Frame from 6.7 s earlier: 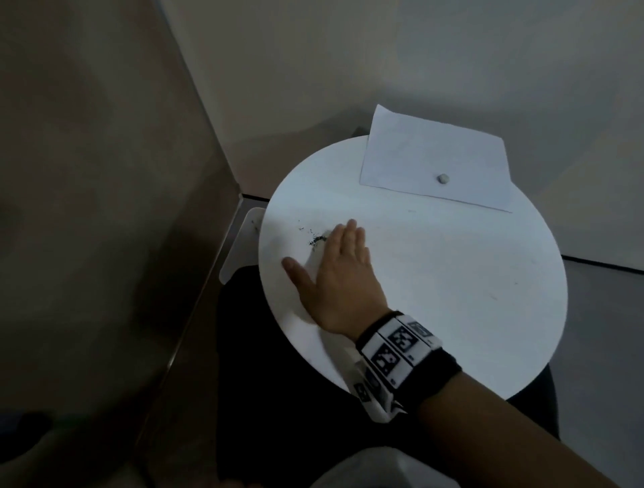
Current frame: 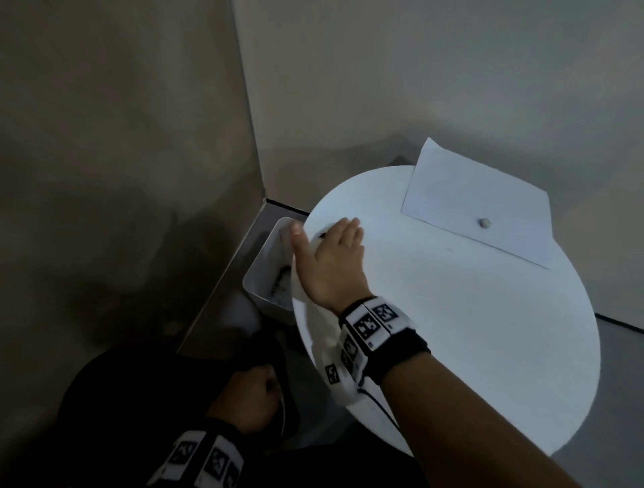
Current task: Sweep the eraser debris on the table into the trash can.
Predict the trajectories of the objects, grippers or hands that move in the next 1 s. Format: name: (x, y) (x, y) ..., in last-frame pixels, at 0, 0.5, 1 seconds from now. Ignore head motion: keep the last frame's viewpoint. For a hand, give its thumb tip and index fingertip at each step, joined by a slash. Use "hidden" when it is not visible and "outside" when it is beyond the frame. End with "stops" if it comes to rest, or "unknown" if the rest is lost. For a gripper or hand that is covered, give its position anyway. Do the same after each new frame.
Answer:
left hand: (279, 386)/(276, 395) (275, 303)/(248, 303) (280, 292)/(251, 288)
right hand: (293, 229)/(345, 223) (317, 224)/(363, 219) (300, 244)/(349, 233)

